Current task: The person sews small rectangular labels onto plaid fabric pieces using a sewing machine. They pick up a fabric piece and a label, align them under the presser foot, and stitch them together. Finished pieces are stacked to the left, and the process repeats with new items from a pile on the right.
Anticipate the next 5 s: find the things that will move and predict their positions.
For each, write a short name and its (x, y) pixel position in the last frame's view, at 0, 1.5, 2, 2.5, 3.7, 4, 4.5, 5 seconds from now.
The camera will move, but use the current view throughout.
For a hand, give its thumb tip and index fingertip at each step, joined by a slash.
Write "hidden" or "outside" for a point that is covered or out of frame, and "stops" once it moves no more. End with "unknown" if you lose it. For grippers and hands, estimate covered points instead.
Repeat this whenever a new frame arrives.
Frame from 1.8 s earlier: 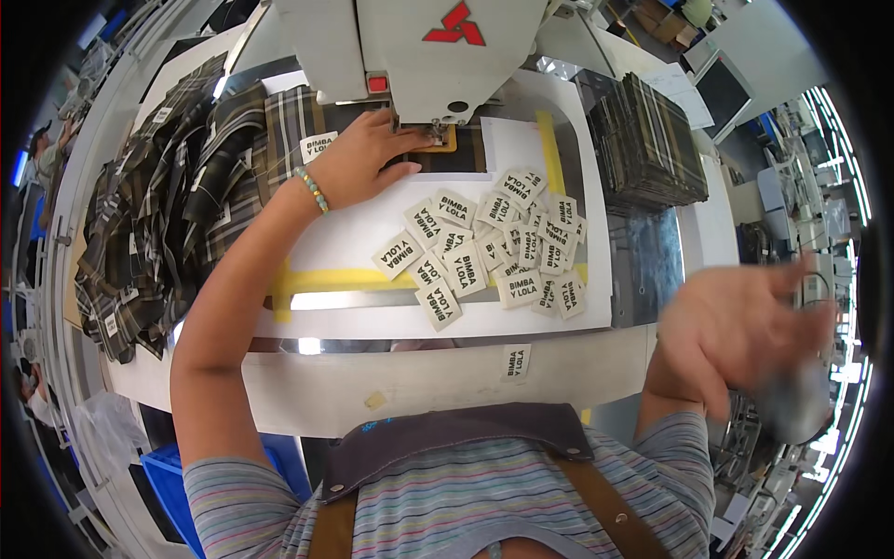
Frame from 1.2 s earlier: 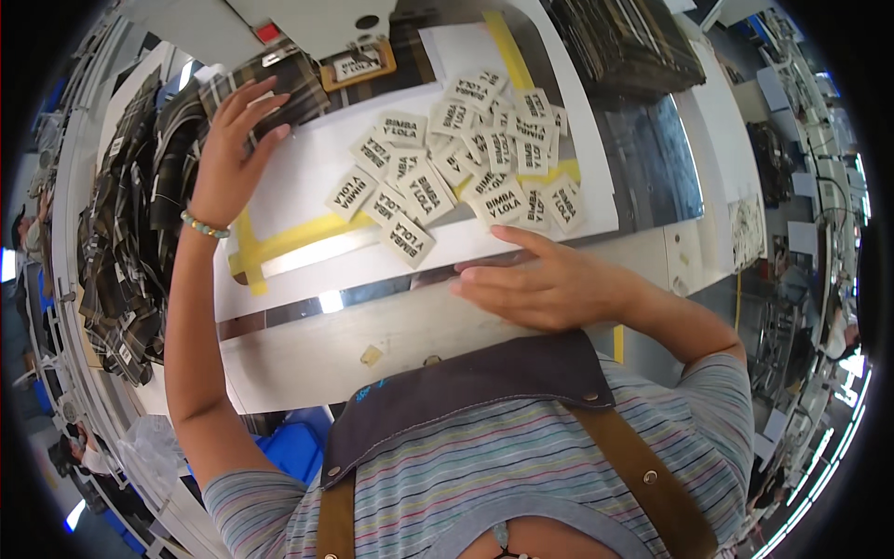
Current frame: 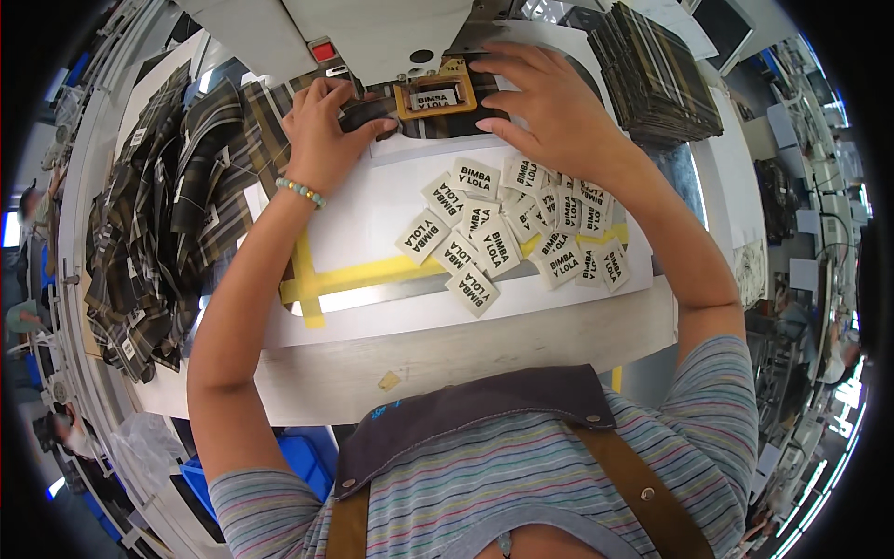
plaid fabric piece with label: (271, 129) (185, 163) (205, 167) stops
plaid fabric piece with label: (426, 106) (296, 122) (302, 117) (290, 123) (295, 135) stops
plaid fabric piece: (665, 67) (665, 67) (665, 67) (649, 58) (562, 80) (581, 96) stops
translucent white backing sheet: hidden hidden hidden hidden (389, 190) (385, 183) (404, 204) (490, 111)
left hand: (381, 126)/(354, 105) (284, 159)/(278, 111) (306, 182)/(318, 139) (314, 175)/(313, 125) (378, 211)/(368, 195) (378, 197)/(373, 192) (391, 210)/(384, 183) (406, 210)/(416, 163)
right hand: (488, 131)/(489, 107) (503, 181)/(504, 164) (527, 149)/(529, 146) (668, 88)/(664, 79) (562, 125)/(566, 122) (458, 165)/(459, 156) (414, 182)/(416, 172) (502, 110)/(506, 102)

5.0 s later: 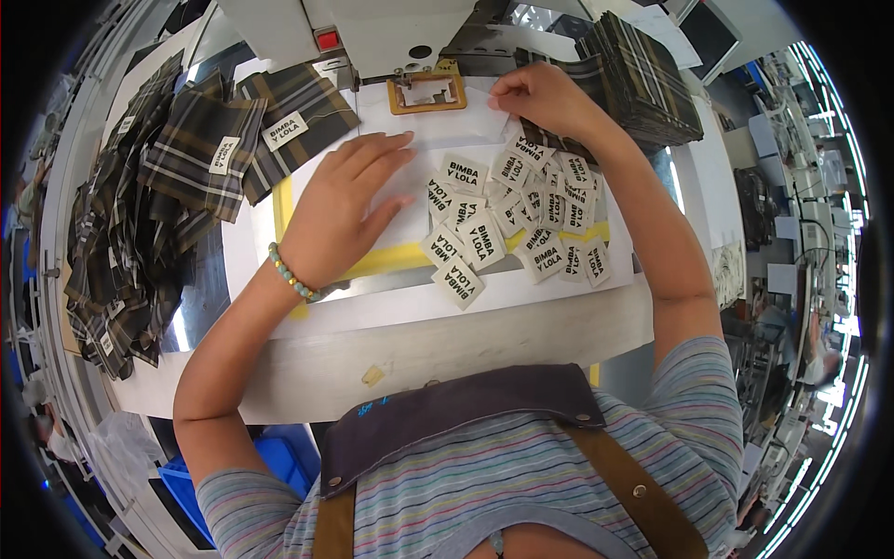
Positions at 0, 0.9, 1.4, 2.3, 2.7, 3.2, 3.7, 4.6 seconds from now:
plaid fabric piece with label: (204, 151) (204, 151) (204, 151) (204, 151) (167, 138) (188, 136) stops
plaid fabric piece with label: (292, 126) (292, 126) (292, 126) (292, 126) (274, 121) (285, 117) stops
plaid fabric piece: (573, 95) (573, 95) (573, 95) (566, 90) (562, 94) (519, 85) (508, 90) (422, 102)
translucent white backing sheet: (482, 112) (434, 96) (429, 93) (429, 93) (429, 93) (429, 93) (429, 93) hidden
left hand: (398, 203)/(410, 156) (426, 177)/(422, 122) (434, 182)/(423, 118) (403, 169)/(404, 115) (254, 145)/(253, 104) (385, 164)/(401, 141) (453, 140)/(472, 124) (344, 152)/(360, 130)
right hand: (493, 111)/(497, 104) (476, 158)/(463, 121) (449, 171)/(447, 120) (534, 132)/(538, 108) (544, 141)/(548, 118) (515, 125)/(515, 121) (523, 145)/(528, 121) (491, 138)/(489, 123)

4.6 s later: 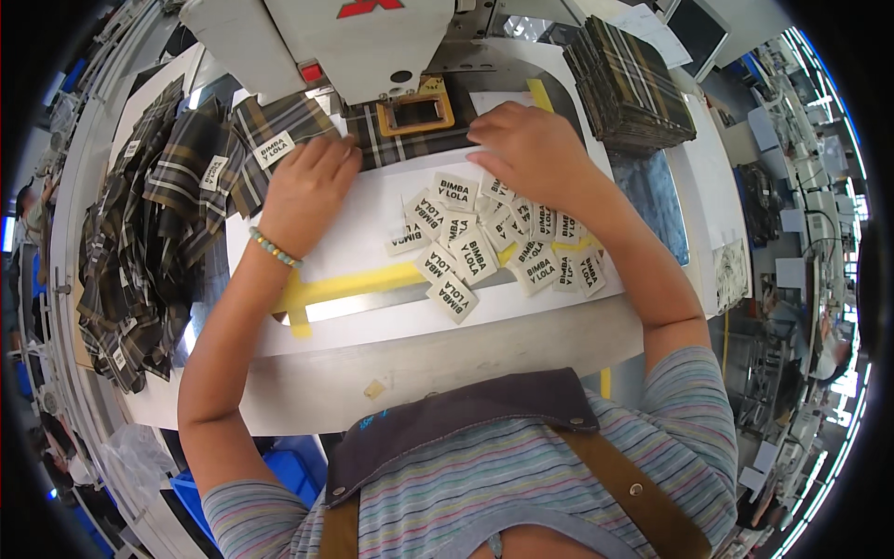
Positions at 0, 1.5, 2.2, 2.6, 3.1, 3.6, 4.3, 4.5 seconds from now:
white BIMBA Y LOLA label: (454, 191) (454, 191) (454, 191) (454, 191) (446, 187) (459, 125) (416, 119) (418, 119)
left hand: (339, 175)/(353, 153) (342, 208)/(359, 172) (341, 201)/(358, 171) (349, 191)/(366, 170) (442, 199)/(448, 213) (406, 166)/(405, 135) (395, 171)/(406, 139) (398, 174)/(406, 134)
right hand: (481, 154)/(478, 139) (495, 187)/(481, 147) (542, 138)/(530, 110) (509, 181)/(516, 177) (485, 175)/(486, 162) (470, 121)/(467, 114) (426, 107)/(427, 102) (427, 109)/(425, 102)

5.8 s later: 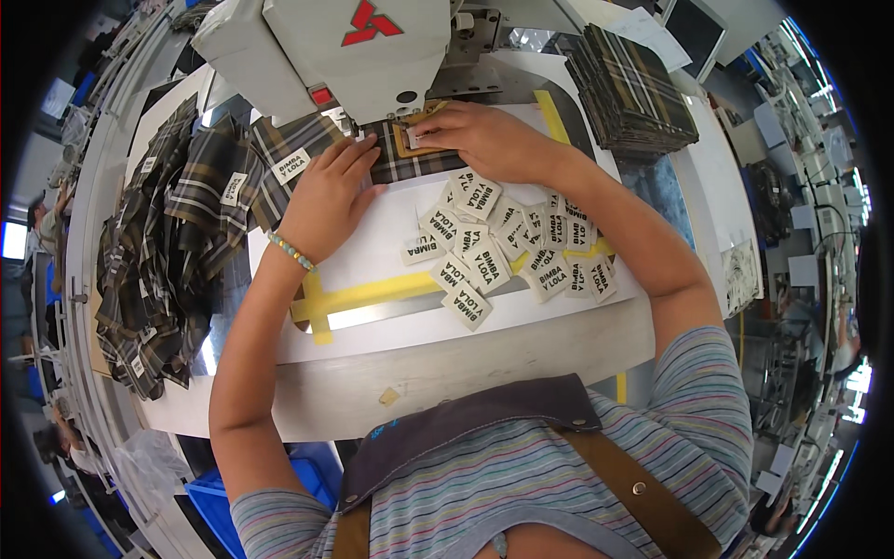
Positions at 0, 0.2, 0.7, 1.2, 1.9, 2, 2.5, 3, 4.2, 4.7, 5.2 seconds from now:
plaid fabric piece: (422, 148) (423, 146) (425, 148) (419, 135) (430, 127) (429, 126) (409, 138) (409, 138) (420, 137) stops
white BIMBA Y LOLA label: (419, 137) (419, 136) (419, 138) (423, 131) (428, 120) (428, 120) (409, 132) (408, 133) (421, 131) stops
pile of white labels: (511, 245) (511, 245) (511, 245) (511, 245) (511, 245) (511, 245) (511, 245) (511, 245) (511, 245) (534, 252) (521, 238)
left hand: (373, 187)/(373, 148) (373, 187)/(373, 148) (373, 186)/(374, 148) (362, 189)/(364, 150) (370, 180)/(384, 147) (375, 178)/(387, 145) (395, 169)/(409, 142) (392, 172)/(407, 145) (344, 227)/(349, 180) (466, 293)/(486, 207) (514, 337)/(561, 311)
right hand: (459, 144)/(418, 143) (458, 144)/(417, 145) (455, 147)/(421, 146) (448, 133)/(416, 131) (570, 127)/(552, 113) (571, 124)/(554, 110) (572, 122)/(557, 109) (570, 122)/(555, 109) (537, 344)/(507, 269) (573, 349)/(584, 312) (580, 336)/(585, 326)

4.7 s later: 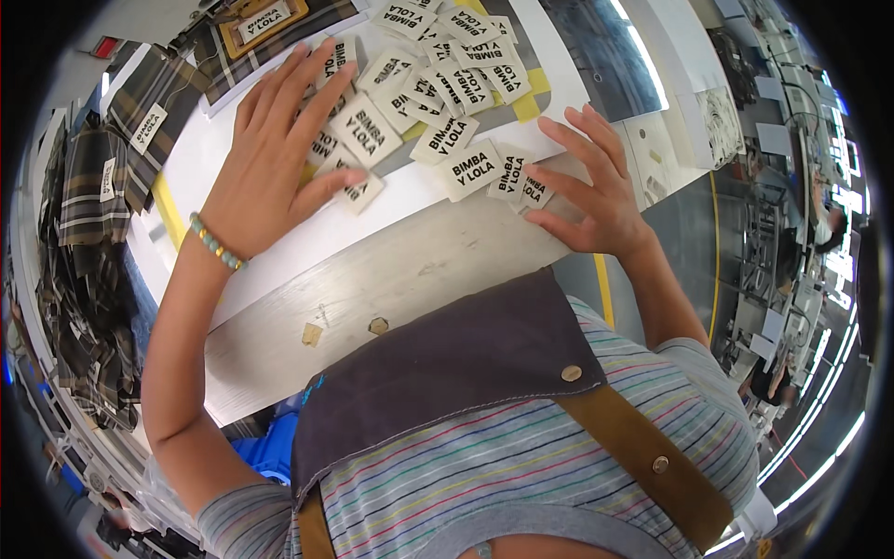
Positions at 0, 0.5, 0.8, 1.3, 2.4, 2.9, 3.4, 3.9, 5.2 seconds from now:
plaid fabric piece: (268, 28) (268, 28) (268, 28) (268, 28) (268, 28) (279, 27) (270, 24) (264, 30) (155, 98)
pile of white labels: (426, 98) (413, 88) (414, 83) (398, 74) (410, 107) stops
left hand: (361, 179)/(353, 66) (442, 218)/(495, 171) (462, 186)/(491, 161) (360, 141)/(392, 85) (248, 104)/(239, 75) (224, 88)/(203, 60) (217, 76)/(208, 74) (207, 96)/(202, 91) (185, 124)/(171, 82)
right hand: (527, 219)/(531, 168) (534, 201)/(537, 187) (535, 193)/(540, 182) (461, 83)/(446, 51) (387, 64)/(355, 13) (355, 41)/(357, 7) (350, 52)/(350, 27) (366, 51)/(343, 15) (309, 115)/(307, 99)

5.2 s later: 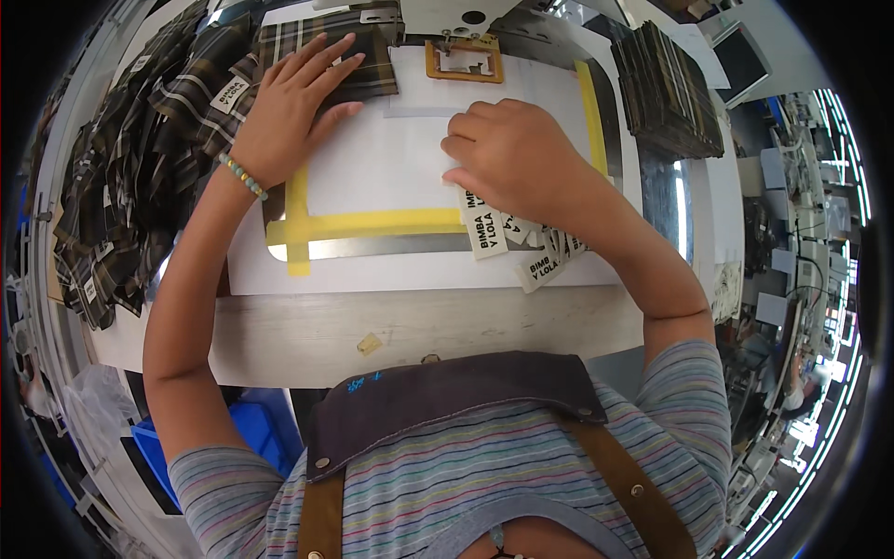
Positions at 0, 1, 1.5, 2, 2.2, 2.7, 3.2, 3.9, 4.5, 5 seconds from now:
plaid fabric piece: (330, 59) (304, 54) stops
plaid fabric piece: (679, 87) (679, 87) (679, 87) (679, 87) (679, 87) (679, 87) (672, 80) (670, 74) (630, 56) (566, 96)
translucent white backing sheet: hidden (517, 90) (460, 69) (464, 66) stops
left hand: (339, 101)/(350, 57) (367, 102)/(371, 53) (375, 131)/(393, 95) (428, 168)/(445, 105) (433, 164)/(450, 99) (452, 160)/(459, 88) (442, 168)/(451, 94) (482, 234)/(509, 163) (512, 147)/(566, 103) (508, 113)/(523, 105)
right hand: (458, 170)/(463, 157) (549, 98)/(555, 103) (498, 108)/(490, 97) (488, 138)/(488, 94) (486, 137)/(485, 92) (487, 131)/(484, 89) (661, 94)/(666, 71) (686, 114)/(686, 108) (607, 82)/(605, 68) (587, 144)/(588, 126)

